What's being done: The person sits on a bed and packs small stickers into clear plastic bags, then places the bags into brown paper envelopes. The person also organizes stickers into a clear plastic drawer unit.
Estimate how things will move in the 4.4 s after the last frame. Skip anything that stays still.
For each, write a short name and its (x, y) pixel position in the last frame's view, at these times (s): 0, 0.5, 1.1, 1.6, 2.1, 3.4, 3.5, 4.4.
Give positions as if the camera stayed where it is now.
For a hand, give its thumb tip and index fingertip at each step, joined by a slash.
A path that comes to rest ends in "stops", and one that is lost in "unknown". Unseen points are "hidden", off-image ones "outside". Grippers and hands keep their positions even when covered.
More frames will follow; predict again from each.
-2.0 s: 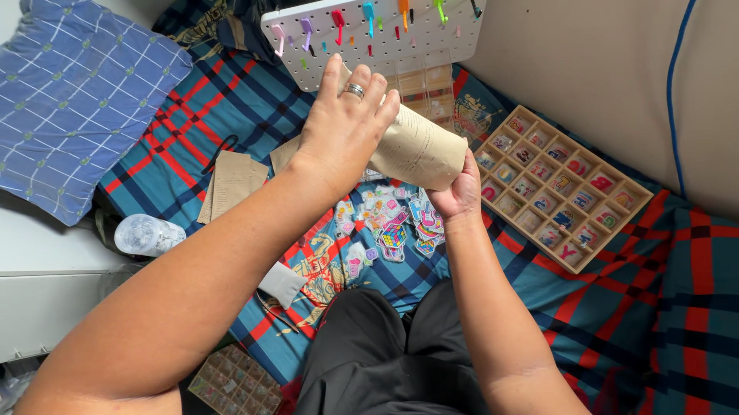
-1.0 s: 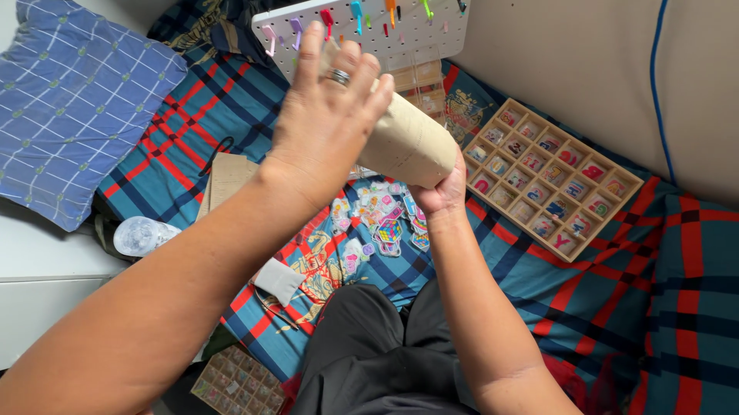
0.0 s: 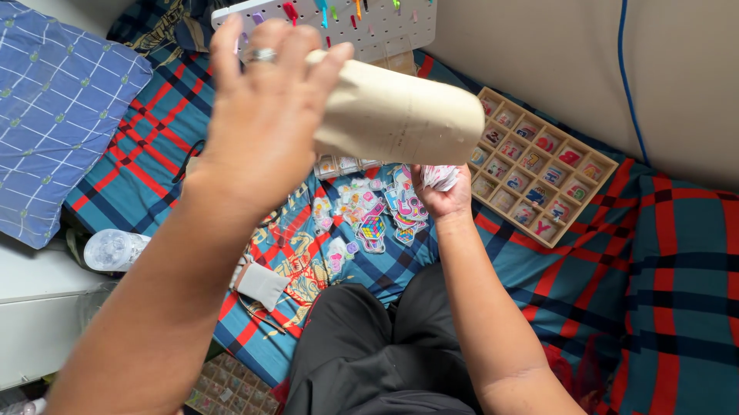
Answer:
brown paper envelope: (393, 114) (299, 256) (240, 296) (164, 204) (191, 208) stops
pile of white and pink stickers: (440, 176) (422, 172) (387, 181) (374, 175) (363, 154) (376, 127) (375, 126) (364, 126)
left hand: (297, 125)/(333, 56) (312, 263)/(266, 208) (261, 274)/(201, 245) (190, 236)/(135, 229) (215, 170)/(191, 168) (353, 119)/(370, 97) (353, 117)/(370, 96) (345, 118)/(358, 101)
right hand: (454, 144)/(438, 136) (431, 153)/(418, 145) (390, 160)/(377, 155) (375, 158)/(362, 153) (367, 133)/(355, 130) (382, 151)/(387, 117) (377, 149)/(379, 119) (427, 70)/(432, 61)

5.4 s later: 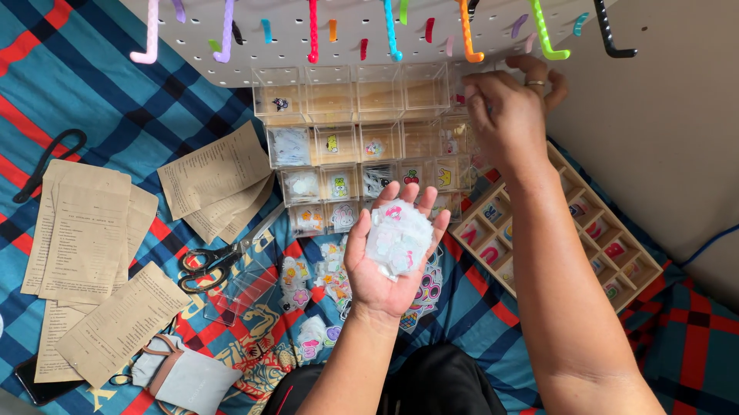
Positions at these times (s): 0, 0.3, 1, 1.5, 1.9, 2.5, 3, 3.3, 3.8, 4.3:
pile of white and pink stickers: (398, 237) (411, 225) (404, 220) (402, 221) (400, 227) (396, 230) (392, 233) (394, 234) (389, 228) (384, 228)
small bunch of white and pink stickers: hidden hidden hidden (412, 250) (485, 162) (468, 85) (469, 87) (462, 96) stops
left hand: (363, 211)/(394, 186) (378, 195)/(410, 166) (383, 203)/(397, 173) (373, 199)/(393, 179) (371, 203)/(389, 185) unknown
right hand: (472, 95)/(469, 87) (474, 111)/(477, 94) (398, 248)/(411, 200) (412, 258)/(421, 238) (495, 170)/(513, 162) (478, 91)/(490, 67) (486, 134)/(470, 98) (493, 128)/(486, 90) (393, 241)/(405, 206) (432, 237)/(447, 219)

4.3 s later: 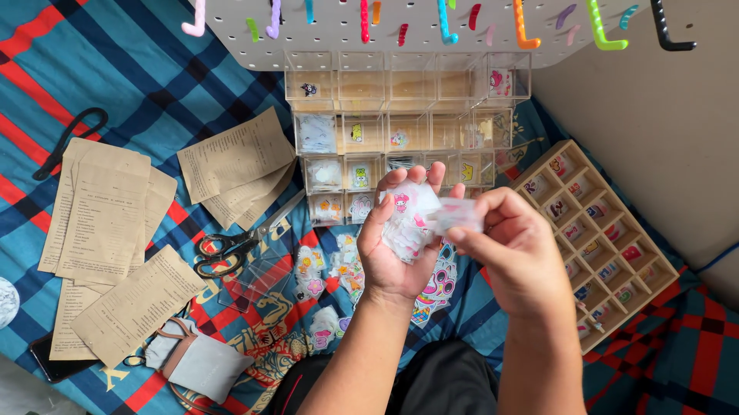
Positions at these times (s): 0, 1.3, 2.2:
pile of white and pink stickers: (410, 219) (424, 225) (424, 230)
small bunch of white and pink stickers: (456, 216) (500, 85) (500, 85)
left hand: (388, 198)/(400, 175) (410, 212)/(423, 170) (404, 206)/(417, 176)
right hand: (459, 230)/(475, 212) (476, 191)/(474, 171) (485, 205)/(509, 183)

